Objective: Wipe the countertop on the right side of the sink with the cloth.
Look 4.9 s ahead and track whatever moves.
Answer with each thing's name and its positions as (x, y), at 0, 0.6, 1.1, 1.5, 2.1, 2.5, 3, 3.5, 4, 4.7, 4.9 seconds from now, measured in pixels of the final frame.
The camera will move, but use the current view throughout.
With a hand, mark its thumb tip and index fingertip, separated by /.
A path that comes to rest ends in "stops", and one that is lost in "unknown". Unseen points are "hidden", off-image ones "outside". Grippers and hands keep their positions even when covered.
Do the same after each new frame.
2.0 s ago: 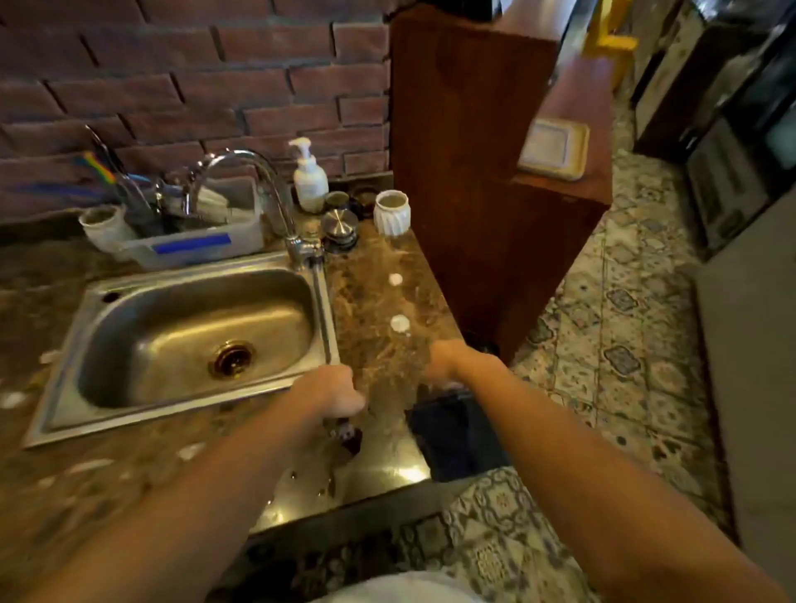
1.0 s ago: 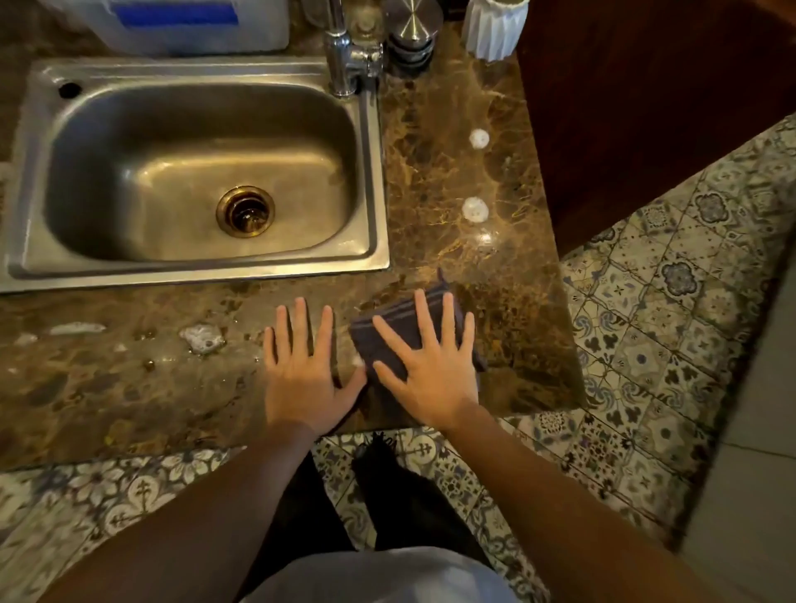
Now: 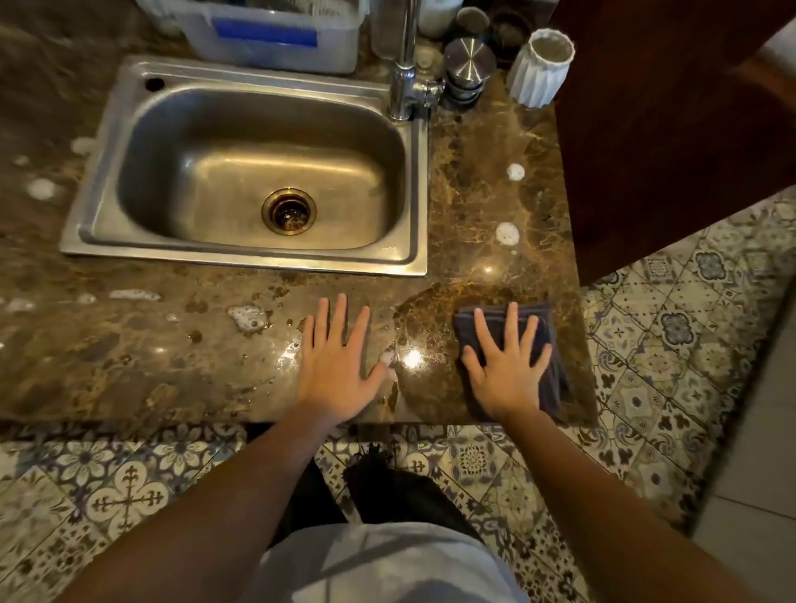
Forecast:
dark gray striped cloth: (507, 358) (521, 348) (477, 363) (495, 365) (460, 339) (463, 368) (571, 292) (571, 257) (519, 174) (524, 152) (517, 189)
left hand: (390, 352)/(362, 305) (329, 389)/(309, 336) (330, 386)/(310, 340) (336, 384)/(309, 343) (353, 363)/(332, 316) (378, 331)/(338, 292) (449, 295)/(375, 296) (465, 284)/(416, 288) (463, 280)/(409, 290) stops
right hand: (467, 346)/(481, 311) (482, 340)/(487, 305) (441, 380)/(432, 343) (449, 342)/(466, 310) (410, 327)/(426, 290) (418, 385)/(427, 337) (527, 307)/(522, 261) (536, 290)/(516, 246) (486, 204)/(467, 169) (487, 187)/(473, 149) (507, 244)/(471, 226)

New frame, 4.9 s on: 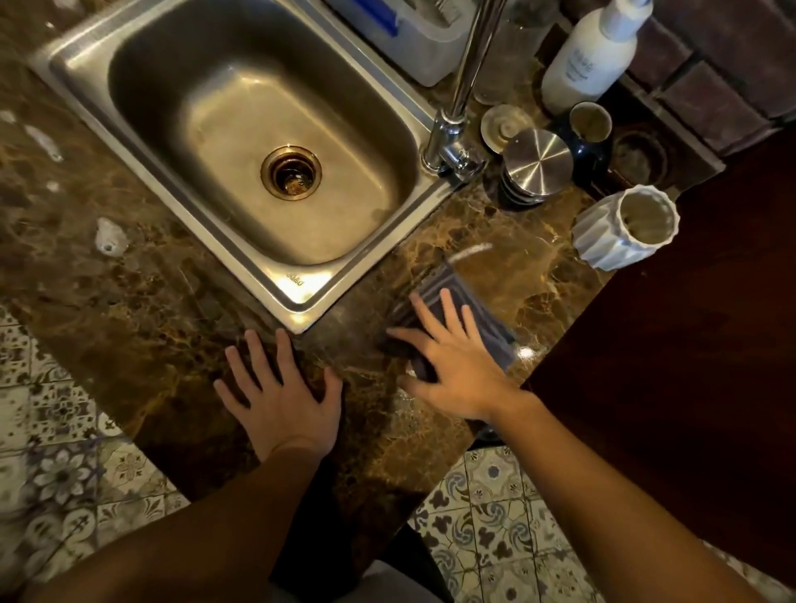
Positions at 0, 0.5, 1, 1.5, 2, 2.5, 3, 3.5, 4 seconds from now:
dark gray striped cloth: (454, 333) (487, 306) (393, 337) (433, 269) (412, 335) (392, 377) (429, 328) (522, 334) (493, 339)
right hand: (400, 375)/(388, 327) (427, 285)/(470, 247) (351, 335)/(364, 280) (397, 259)/(431, 219) (383, 348)/(388, 295) (349, 399)/(343, 354) (391, 320)/(412, 280) (489, 318)/(516, 293) (458, 341)/(458, 299)

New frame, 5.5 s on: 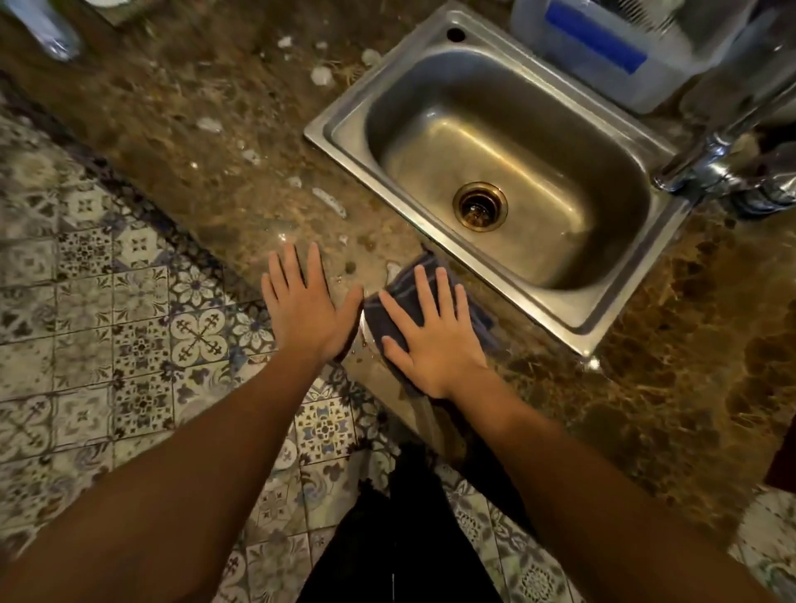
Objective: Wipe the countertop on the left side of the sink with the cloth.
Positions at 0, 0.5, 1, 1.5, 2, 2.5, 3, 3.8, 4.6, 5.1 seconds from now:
dark gray striped cloth: (425, 317) (501, 397) (451, 390) (352, 331) (384, 331) (554, 423) (647, 457) (648, 242) (652, 241) (574, 332)
left hand: (357, 284)/(310, 248) (337, 275)/(310, 253) (314, 283)/(301, 242) (276, 224)/(265, 198) (323, 249)/(287, 208) (377, 280)/(342, 238) (455, 293)/(391, 273) (444, 297)/(381, 277) (444, 286)/(385, 273) (447, 290)/(387, 274)
right hand: (385, 336)/(386, 289) (460, 418)/(460, 371) (414, 386)/(434, 342) (311, 324)/(336, 288) (340, 325)/(370, 294) (526, 366)/(579, 374) (624, 425)/(649, 405) (608, 238)/(621, 219) (620, 235)/(664, 210) (545, 327)/(559, 307)

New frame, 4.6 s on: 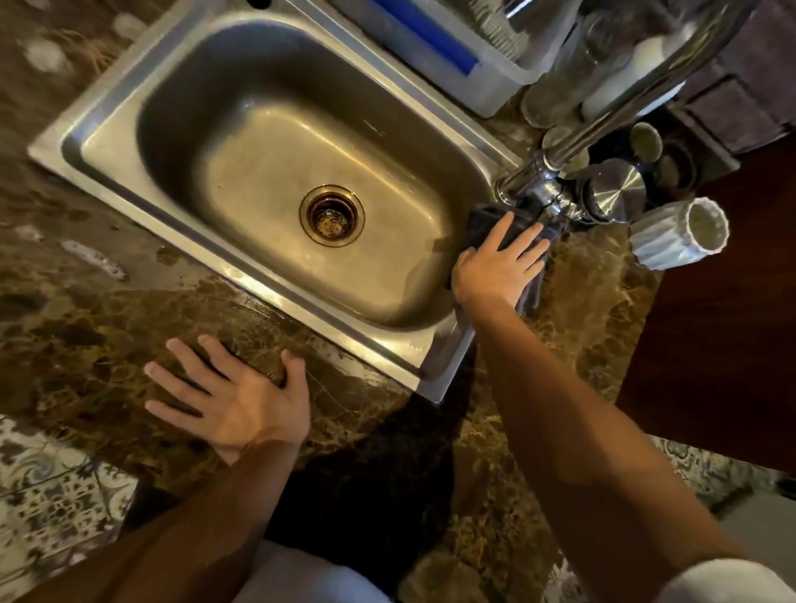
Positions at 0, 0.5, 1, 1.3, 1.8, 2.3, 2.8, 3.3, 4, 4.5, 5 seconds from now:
dark gray striped cloth: (500, 259) (425, 376) (165, 232) (164, 232) (363, 369) (257, 427) (11, 283) outside outside outside outside
left hand: (277, 347)/(199, 341) (281, 353)/(201, 342) (216, 351)/(221, 344) (218, 351)/(202, 335) (284, 359)/(214, 337) (111, 348)/(9, 307) outside outside outside outside outside
right hand: (471, 254)/(509, 224) (394, 380)/(414, 343) (137, 229)/(140, 178) (135, 226)/(133, 178) (330, 378)/(332, 328) (229, 477)/(193, 424) outside outside outside outside outside

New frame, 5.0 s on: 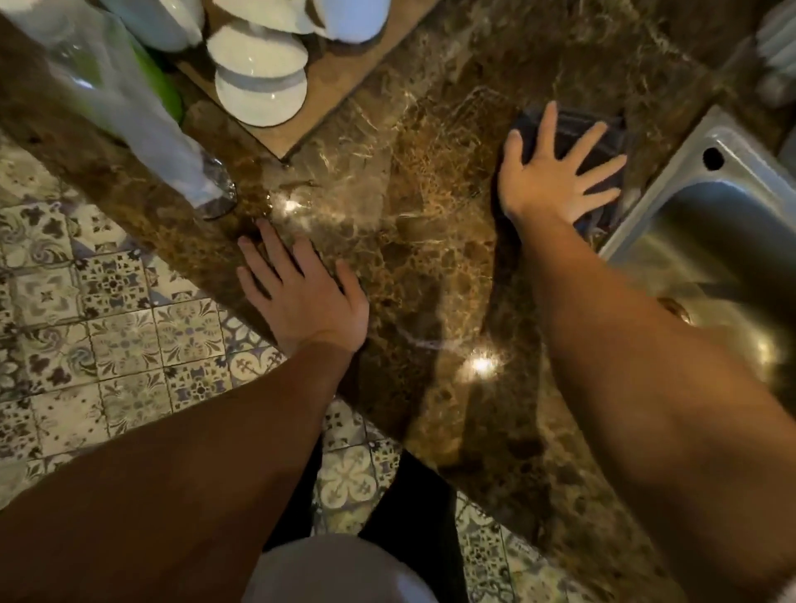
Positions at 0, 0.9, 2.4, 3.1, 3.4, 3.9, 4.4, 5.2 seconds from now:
dark gray striped cloth: (566, 168) (576, 487) (357, 330) (331, 338) (467, 421) (517, 271) (632, 115) (530, 93)
left hand: (339, 262)/(295, 240) (338, 265)/(292, 231) (278, 281)/(275, 223) (273, 257)/(263, 240) (384, 302)/(346, 234) (448, 227)/(390, 199) (438, 231)/(382, 200) (427, 149)/(361, 142)
right hand: (516, 134)/(556, 111) (579, 426)/(616, 441) (288, 320)/(326, 270) (265, 359)/(275, 305) (407, 408)/(436, 359) (463, 284)/(471, 229) (573, 105)/(595, 69) (483, 129)/(466, 84)

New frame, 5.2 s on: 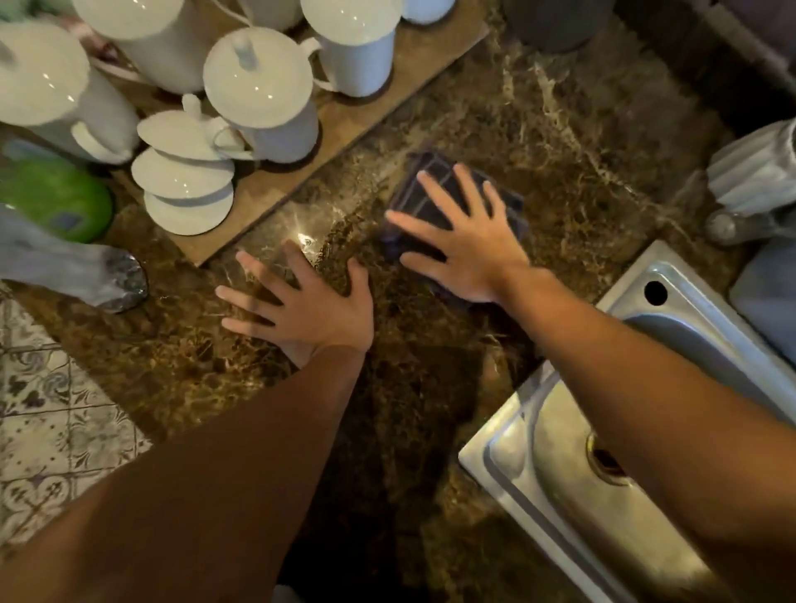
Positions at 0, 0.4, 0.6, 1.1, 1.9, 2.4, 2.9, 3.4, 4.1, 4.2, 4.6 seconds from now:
dark gray striped cloth: (456, 221) (427, 220) (540, 251) (365, 331) (486, 281) (447, 419) (505, 366) (580, 243) (544, 168) (591, 202) (601, 284)
left hand: (353, 264)/(290, 250) (350, 263)/(288, 246) (347, 264)/(290, 246) (258, 350)/(257, 304) (274, 332)/(235, 289) (282, 338)/(249, 298) (441, 340)/(424, 281) (497, 251)/(466, 186) (490, 253)/(457, 199) stops
right hand: (407, 252)/(395, 206) (371, 237)/(379, 194) (493, 242)/(510, 204) (307, 383)/(309, 331) (443, 269)/(461, 228) (420, 399)/(414, 354) (478, 345)/(534, 311) (560, 213)/(613, 190) (525, 147)/(568, 113) (577, 179)/(622, 152) (588, 266)/(644, 261)

